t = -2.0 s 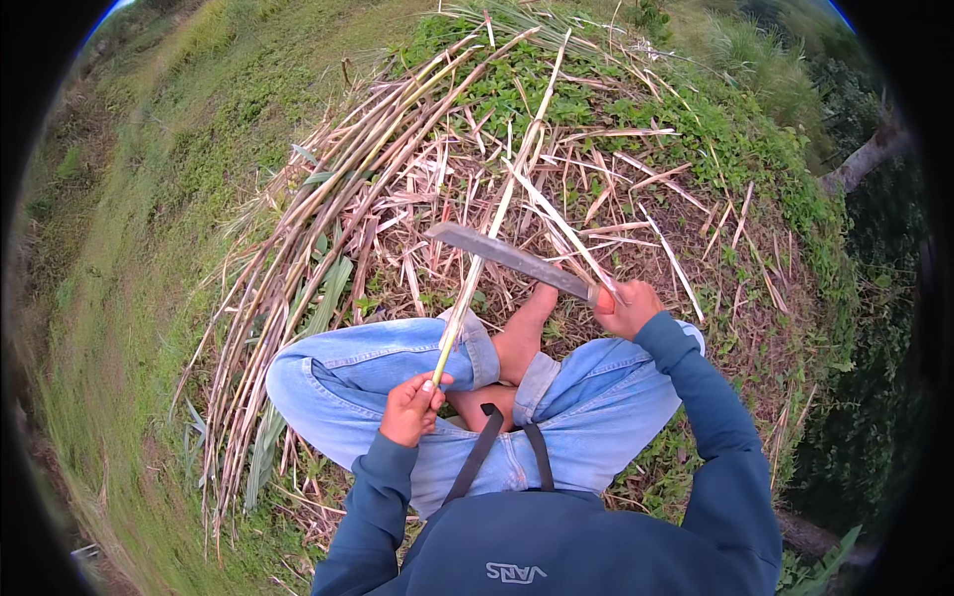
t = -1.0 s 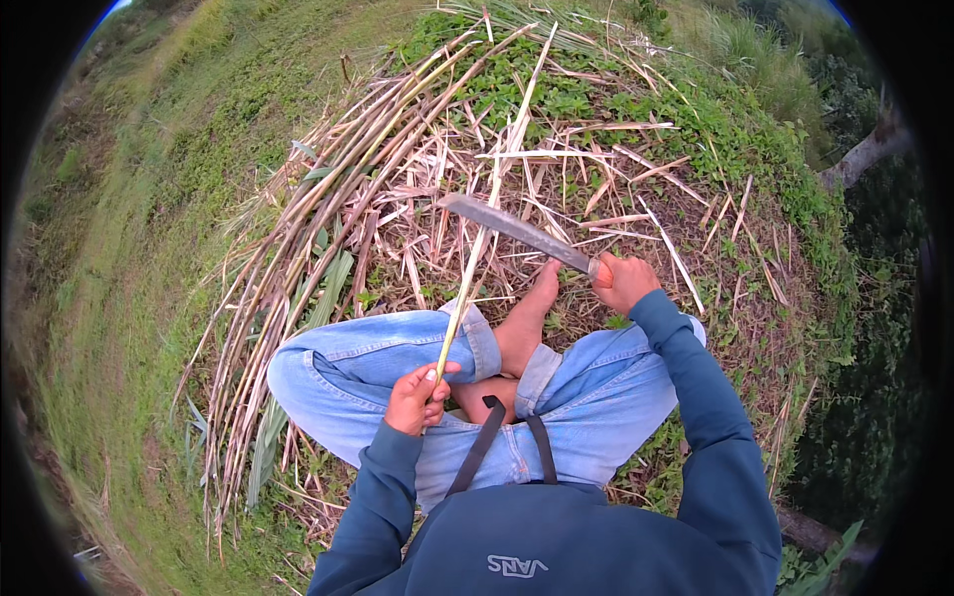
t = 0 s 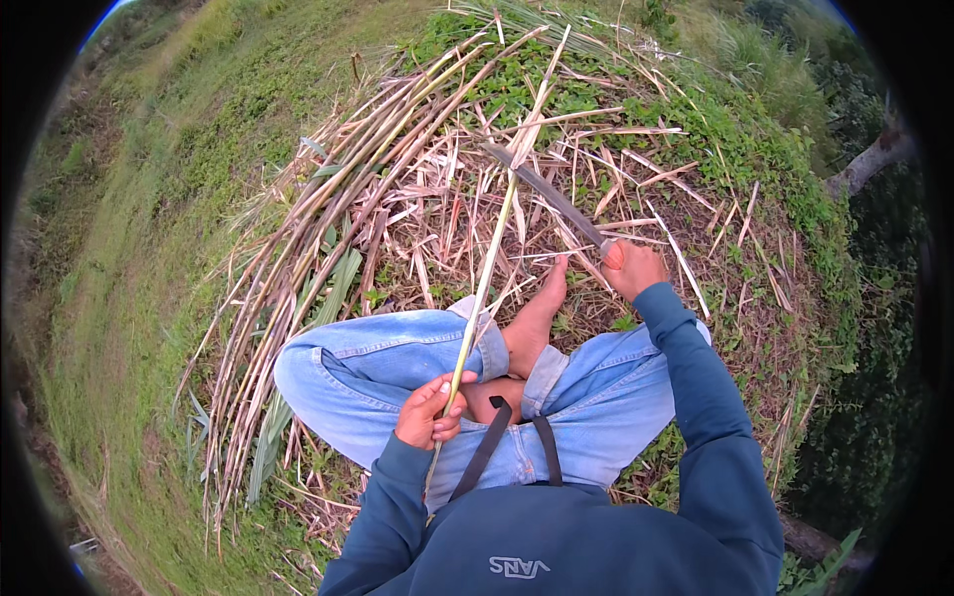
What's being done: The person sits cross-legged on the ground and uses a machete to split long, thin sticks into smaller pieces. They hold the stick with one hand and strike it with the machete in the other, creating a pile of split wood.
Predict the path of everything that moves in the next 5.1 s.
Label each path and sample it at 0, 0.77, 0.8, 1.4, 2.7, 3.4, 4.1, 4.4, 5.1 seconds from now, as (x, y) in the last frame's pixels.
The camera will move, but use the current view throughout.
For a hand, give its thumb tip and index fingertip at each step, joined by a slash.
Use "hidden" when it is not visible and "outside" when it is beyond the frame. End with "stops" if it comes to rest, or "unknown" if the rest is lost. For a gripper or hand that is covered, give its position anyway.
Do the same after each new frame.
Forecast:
machete with orange handle: (566, 209) (535, 277) (543, 256) (550, 261) (552, 265) (553, 242) (544, 251) (522, 275) (520, 320)
long pale yellow-green cane stalk: (474, 316) (475, 325) (475, 322) (475, 323) (478, 319) (473, 304) (468, 311) (479, 291) (472, 293)
left hand: (444, 382)/(467, 374) (457, 368)/(477, 364) (456, 369)/(476, 365) (449, 389)/(467, 379) (433, 417)/(450, 423) (425, 424)/(447, 419) (391, 395)/(387, 381) (467, 316)/(472, 307) (458, 345)/(465, 333)
right hand: (606, 266)/(616, 259) (596, 315)/(603, 304) (598, 310)/(605, 299) (612, 279)/(617, 266) (614, 301)/(621, 287) (608, 299)/(618, 289) (597, 291)/(604, 283) (585, 310)/(594, 296) (590, 337)/(599, 322)

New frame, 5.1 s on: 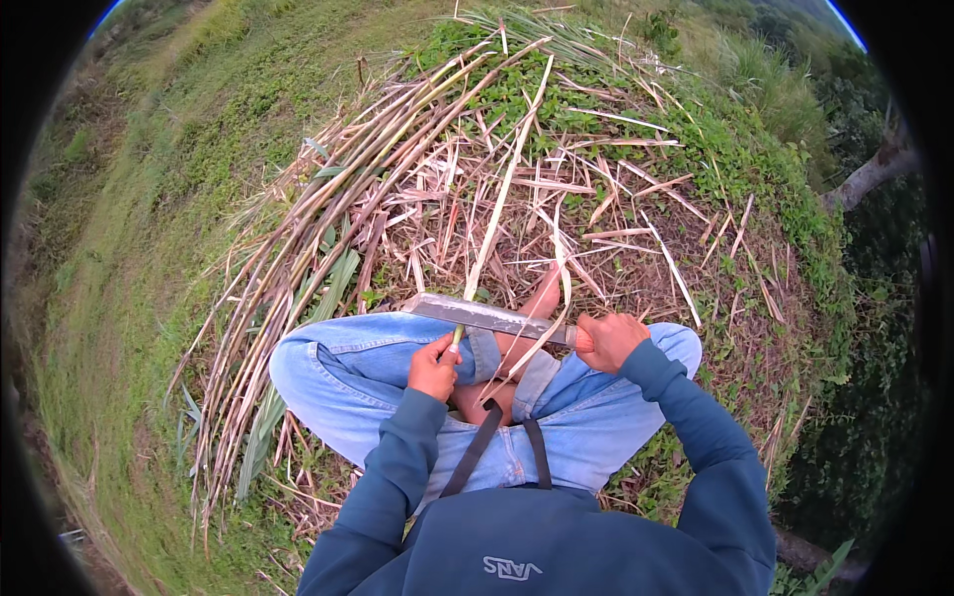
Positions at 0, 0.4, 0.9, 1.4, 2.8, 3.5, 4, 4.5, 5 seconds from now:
machete with orange handle: (514, 323) (529, 293) (555, 240) (557, 235) (524, 300) (630, 207) (711, 211) (554, 257) (560, 253)
long pale yellow-green cane stalk: (468, 295) (465, 312) (505, 315) (505, 315) (457, 319) (458, 310) (476, 304) (471, 310) (486, 313)
left hand: (452, 346)/(460, 335) (449, 358)/(458, 347) (315, 575)/(306, 577) (398, 325)/(395, 290) (453, 345)/(464, 342) (438, 355)/(456, 351) (460, 337)/(478, 333) (451, 355)/(468, 352) (459, 369)/(475, 368)
right hand: (583, 342)/(592, 328) (596, 313)/(603, 299) (588, 285)/(594, 292) (586, 285)/(595, 288) (596, 313)/(604, 302) (639, 245)/(643, 249) (729, 271)/(740, 266) (602, 312)/(613, 303) (615, 299)/(625, 289)

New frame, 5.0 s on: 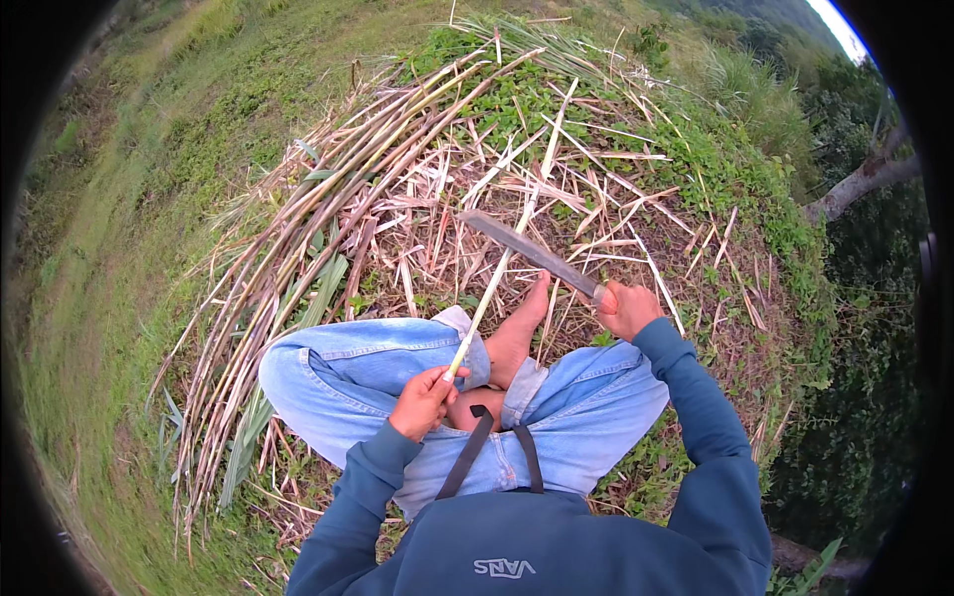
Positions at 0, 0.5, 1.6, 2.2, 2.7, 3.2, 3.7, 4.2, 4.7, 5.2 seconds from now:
machete with orange handle: (549, 262) (542, 305) (538, 274) (557, 250) (604, 229) (599, 234) (603, 249) (528, 301) (566, 244) (546, 255)
long pale yellow-green cane stalk: (475, 322) (467, 330) (455, 344) (444, 356) (444, 381) (444, 381) (444, 381) (451, 349) (422, 377) (421, 377)
left hand: (449, 377)/(465, 376) (439, 383)/(456, 393) (429, 394)/(445, 402) (423, 406)/(433, 397) (490, 404)/(512, 387) (362, 290)/(354, 282) (464, 289)/(469, 287) (439, 380)/(450, 371) (390, 434)/(401, 425) (386, 436)/(401, 439)
right hand: (602, 308)/(611, 298) (609, 320)/(618, 310) (592, 311)/(602, 303) (608, 303)/(615, 295) (606, 282)/(612, 285) (604, 280)/(612, 284) (600, 287)/(609, 291) (594, 324)/(604, 308) (602, 286)/(610, 278) (586, 297)/(595, 293)

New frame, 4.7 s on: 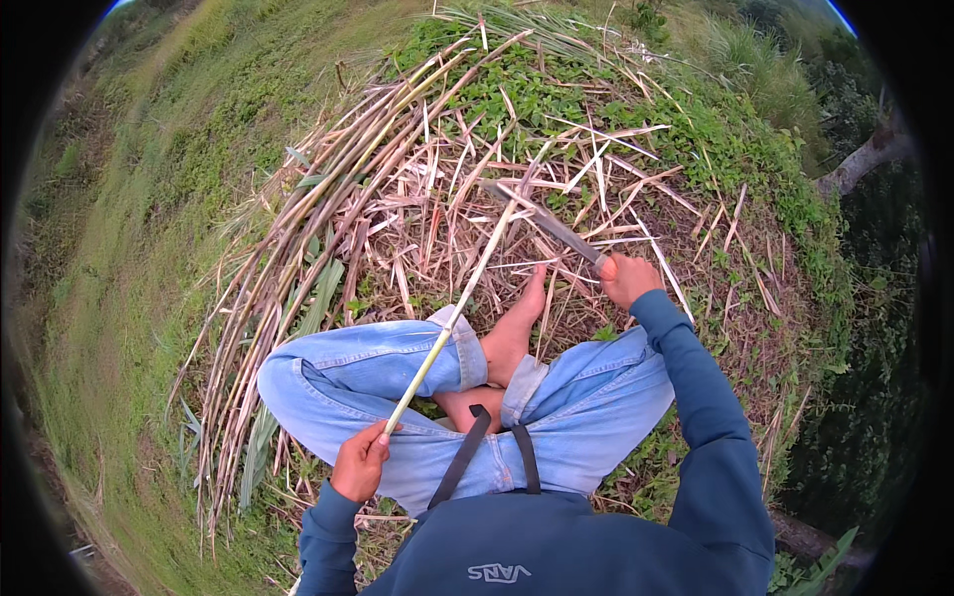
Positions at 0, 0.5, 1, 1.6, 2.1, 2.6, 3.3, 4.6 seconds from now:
machete with orange handle: (563, 234) (543, 247) (558, 237) (539, 260) (524, 289) (561, 213) (548, 278) (550, 248)
long pale yellow-green cane stalk: (417, 380) (415, 380) (415, 381) (418, 386) (428, 394) (436, 382) (431, 399) (419, 415)
left hand: (388, 437)/(399, 427) (383, 440)/(397, 442) (392, 431)/(403, 439) (398, 427)/(411, 438) (409, 422)/(423, 432) (418, 418)/(436, 425) (416, 414)/(430, 428) (389, 455)/(401, 471)
right hand: (603, 277)/(612, 268) (586, 290)/(596, 284) (597, 287)/(606, 283) (600, 283)/(606, 279) (585, 320)/(595, 309) (598, 259)/(604, 252) (602, 317)/(611, 305) (601, 280)/(609, 272)

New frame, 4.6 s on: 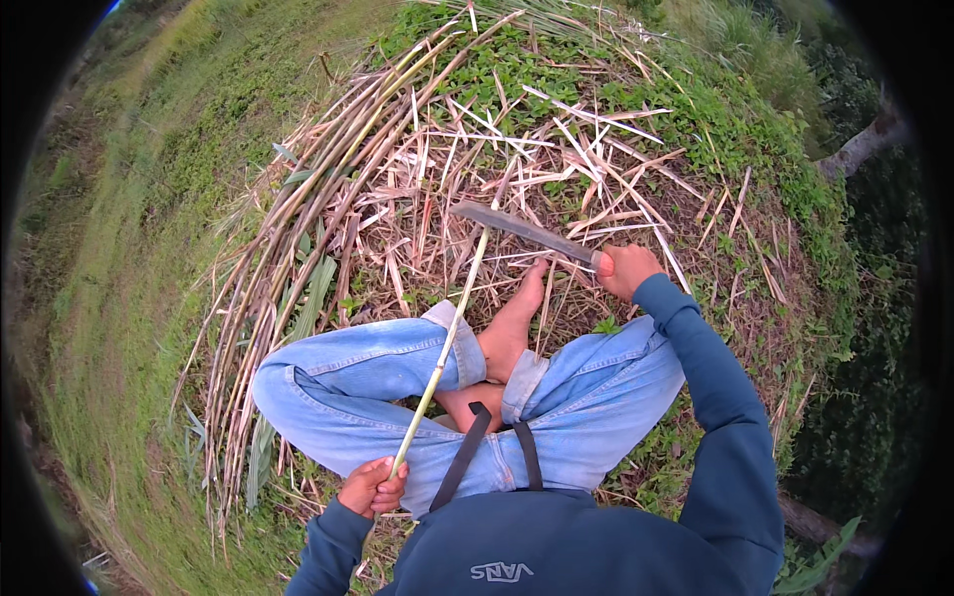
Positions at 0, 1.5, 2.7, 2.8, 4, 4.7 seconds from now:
machete with orange handle: (549, 240) (549, 217) (593, 214) stops
long pale yellow-green cane stalk: (417, 417) (416, 392) (208, 528) (210, 532) outside outside
left hand: (389, 459)/(402, 474) (357, 437)/(366, 455) (236, 436)/(241, 435) (242, 437)/(247, 435) (255, 566)/(248, 553) (307, 576)/(305, 565)
right hand: (603, 272)/(611, 263) (590, 264)/(597, 263) (503, 142)/(507, 98) (473, 143)/(468, 90) (388, 413)/(419, 395) (318, 492)/(300, 471)

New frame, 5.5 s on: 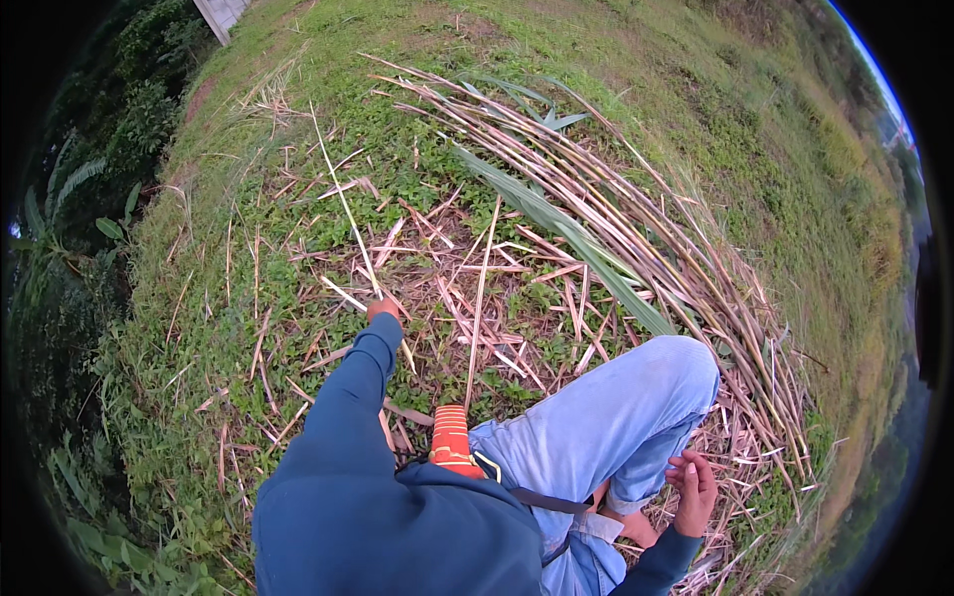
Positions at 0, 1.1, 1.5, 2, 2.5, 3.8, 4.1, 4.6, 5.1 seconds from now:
long pale yellow-green cane stalk: (368, 268) (380, 196) (380, 196) (380, 196) (380, 196) (380, 196) hidden hidden hidden
long brown cane stalk: (704, 355) (704, 355) (700, 358) (735, 353) (707, 409) (717, 439) stops
left hand: (387, 298)/(393, 304) (667, 286)/(668, 282) (653, 301)/(655, 294) (701, 305)/(696, 299) (715, 399)/(725, 394) (565, 429)/(565, 426) (532, 531)/(549, 536) (516, 528)/(535, 523) (507, 518)/(528, 523)
right hand: (695, 466)/(689, 454) outside outside (648, 558)/(649, 551) (609, 558)/(612, 551) (557, 572)/(555, 564) (533, 542)/(547, 543) (522, 546)/(533, 547) (508, 541)/(528, 538)

